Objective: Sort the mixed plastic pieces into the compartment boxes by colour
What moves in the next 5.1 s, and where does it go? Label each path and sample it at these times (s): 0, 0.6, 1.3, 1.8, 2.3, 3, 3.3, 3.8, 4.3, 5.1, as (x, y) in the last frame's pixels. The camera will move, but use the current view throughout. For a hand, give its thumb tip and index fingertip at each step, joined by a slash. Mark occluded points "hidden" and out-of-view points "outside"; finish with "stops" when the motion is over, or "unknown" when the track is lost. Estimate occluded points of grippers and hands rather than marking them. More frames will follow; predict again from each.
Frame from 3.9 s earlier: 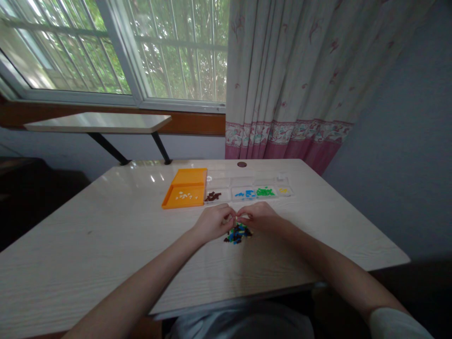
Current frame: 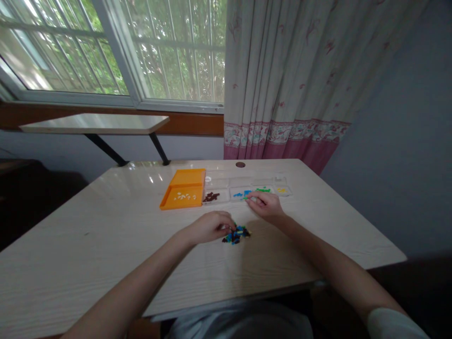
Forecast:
small green plastic piece: (246, 199) (255, 188) hidden hidden hidden hidden hidden hidden hidden hidden
small brown plastic piece: hidden hidden (233, 216) (235, 215) (225, 199) (222, 196) (216, 190) hidden hidden hidden
left hand: (229, 231)/(237, 233) (231, 225)/(233, 226) (230, 217)/(230, 219) (235, 218)/(232, 217) (222, 202)/(221, 202) (219, 199)/(219, 199) (213, 195)/(212, 194) (208, 195)/(209, 194) (234, 217)/(234, 216) (232, 215)/(233, 213)
right hand: (248, 201)/(247, 198) (257, 190)/(256, 188) (238, 220)/(236, 217) (239, 217)/(237, 216) (242, 235)/(243, 232) (245, 237)/(238, 237) (244, 235)/(237, 237) (238, 219)/(236, 219) (235, 219)/(234, 215) (235, 218)/(235, 214)

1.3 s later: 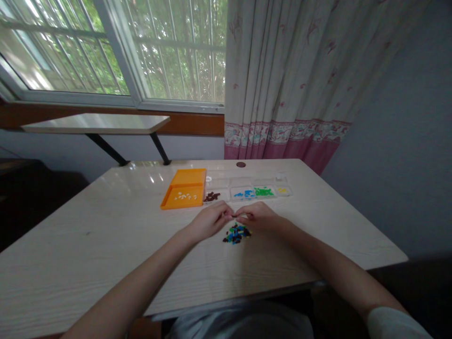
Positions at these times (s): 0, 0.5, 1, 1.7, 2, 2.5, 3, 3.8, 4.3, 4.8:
small brown plastic piece: (234, 216) (236, 215) (226, 198) (223, 196) (216, 190) hidden hidden hidden hidden hidden
small brown plastic piece: hidden hidden hidden hidden hidden (237, 218) (235, 215) (234, 213) (223, 197) (223, 196)
left hand: (230, 217)/(230, 219) (235, 217)/(233, 217) (223, 202)/(222, 202) (220, 199)/(219, 199) (214, 194)/(213, 194) (209, 195)/(209, 194) (234, 217)/(235, 216) (233, 215)/(234, 213) (221, 201)/(221, 199) (220, 200)/(220, 198)
right hand: (239, 220)/(236, 217) (240, 216)/(238, 216) (243, 235)/(244, 232) (246, 237)/(239, 237) (244, 235)/(238, 236) (239, 219)/(237, 218) (236, 218)/(235, 215) (236, 218)/(236, 213) (245, 227)/(240, 226) (244, 228)/(241, 226)

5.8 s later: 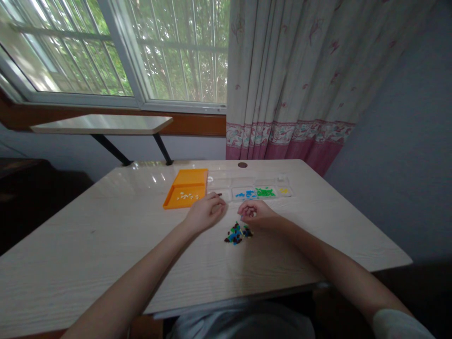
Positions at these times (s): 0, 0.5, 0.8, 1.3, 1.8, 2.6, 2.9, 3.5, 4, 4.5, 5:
small blue plastic piece: (239, 213) (237, 213) (235, 214) (249, 194) (251, 192) hidden hidden hidden hidden hidden hidden
small green plastic piece: hidden hidden hidden hidden hidden hidden hidden (237, 213) (249, 198) (256, 191) hidden
left hand: (223, 207)/(225, 206) (233, 215)/(234, 212) (232, 216)/(234, 213) (232, 221)/(239, 220) (232, 223)/(237, 222) (233, 224)/(236, 224) (235, 223)/(237, 224) (234, 213)/(236, 213) (233, 219)/(241, 218) (234, 224)/(241, 224) (233, 223)/(238, 223)
right hand: (241, 220)/(240, 217) (238, 217)/(237, 213) (237, 217)/(236, 213) (251, 199)/(249, 195) (253, 196)/(252, 193) (258, 192)/(254, 187) (251, 199)/(246, 198) (239, 215)/(238, 213) (250, 201)/(248, 200) (258, 194)/(256, 192) (266, 187)/(264, 187)

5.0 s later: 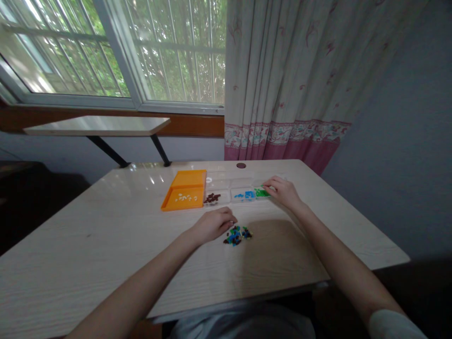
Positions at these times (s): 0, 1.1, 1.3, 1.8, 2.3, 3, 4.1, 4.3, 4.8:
small brown plastic piece: hidden (234, 214) (235, 214) (230, 206) (223, 197) (211, 192) hidden hidden hidden
small green plastic piece: hidden hidden hidden hidden hidden hidden (237, 215) (237, 214) (252, 197)
left hand: (232, 224)/(237, 224) (234, 216)/(234, 215) (236, 218)/(234, 217) (229, 208)/(228, 207) (222, 201)/(221, 201) (209, 194)/(209, 194) (234, 217)/(236, 216) (234, 216)/(235, 216) (234, 229)/(238, 228)
right hand: (265, 188)/(263, 188) (238, 219)/(235, 215) (239, 218)/(236, 216) (247, 222)/(243, 222) (250, 228)/(242, 229) (250, 228)/(243, 230) (240, 218)/(239, 216) (240, 217)/(240, 215) (253, 199)/(252, 197)

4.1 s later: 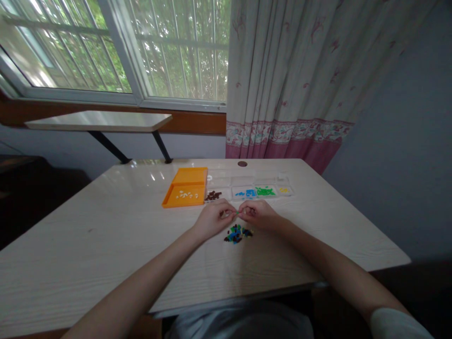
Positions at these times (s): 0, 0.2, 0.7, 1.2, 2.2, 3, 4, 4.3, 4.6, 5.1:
small green plastic piece: (237, 213) (238, 212) (253, 195) (256, 191) hidden hidden hidden hidden hidden hidden
small brown plastic piece: hidden hidden hidden hidden (236, 208) (236, 209) (219, 193) hidden hidden hidden
small green plastic piece: hidden hidden hidden hidden hidden hidden hidden (236, 222) (236, 213) (235, 212)
left hand: (235, 214)/(236, 214) (235, 213)/(236, 214) (235, 226)/(239, 226) (234, 222)/(237, 222) (236, 210)/(236, 209) (234, 211)/(235, 211) (216, 193)/(216, 193) (209, 192)/(210, 190) (226, 209)/(229, 207) (232, 214)/(234, 211)
right hand: (241, 216)/(240, 213) (241, 214)/(240, 213) (254, 198)/(254, 196) (257, 194)/(255, 192) (238, 214)/(237, 209) (239, 214)/(237, 210) (240, 229)/(237, 226) (239, 225)/(238, 222) (237, 217)/(238, 213) (236, 216)/(236, 210)

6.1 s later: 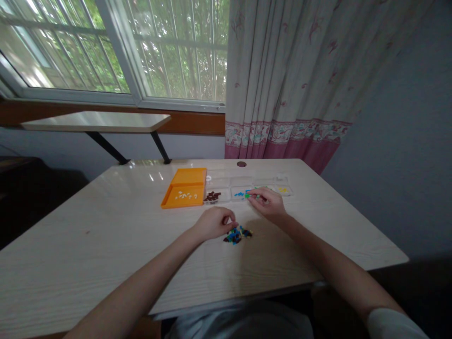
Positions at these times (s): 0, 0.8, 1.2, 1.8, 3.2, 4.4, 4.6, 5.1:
small brown plastic piece: hidden (231, 222) (231, 221) (235, 216) (224, 194) hidden hidden hidden
small blue plastic piece: hidden hidden hidden hidden (238, 225) (239, 207) (236, 210) (234, 211)
left hand: (237, 224)/(233, 224) (227, 216)/(228, 221) (229, 222)/(232, 222) (234, 218)/(234, 219) (220, 198)/(221, 197) (227, 208)/(228, 206) (233, 213)/(234, 211) (232, 213)/(233, 213)
right hand: (251, 199)/(247, 195) (255, 194)/(253, 190) (267, 184)/(265, 180) (239, 219)/(237, 217) (242, 226)/(239, 223) (241, 208)/(240, 211) (238, 209)/(239, 213) (236, 215)/(236, 213)

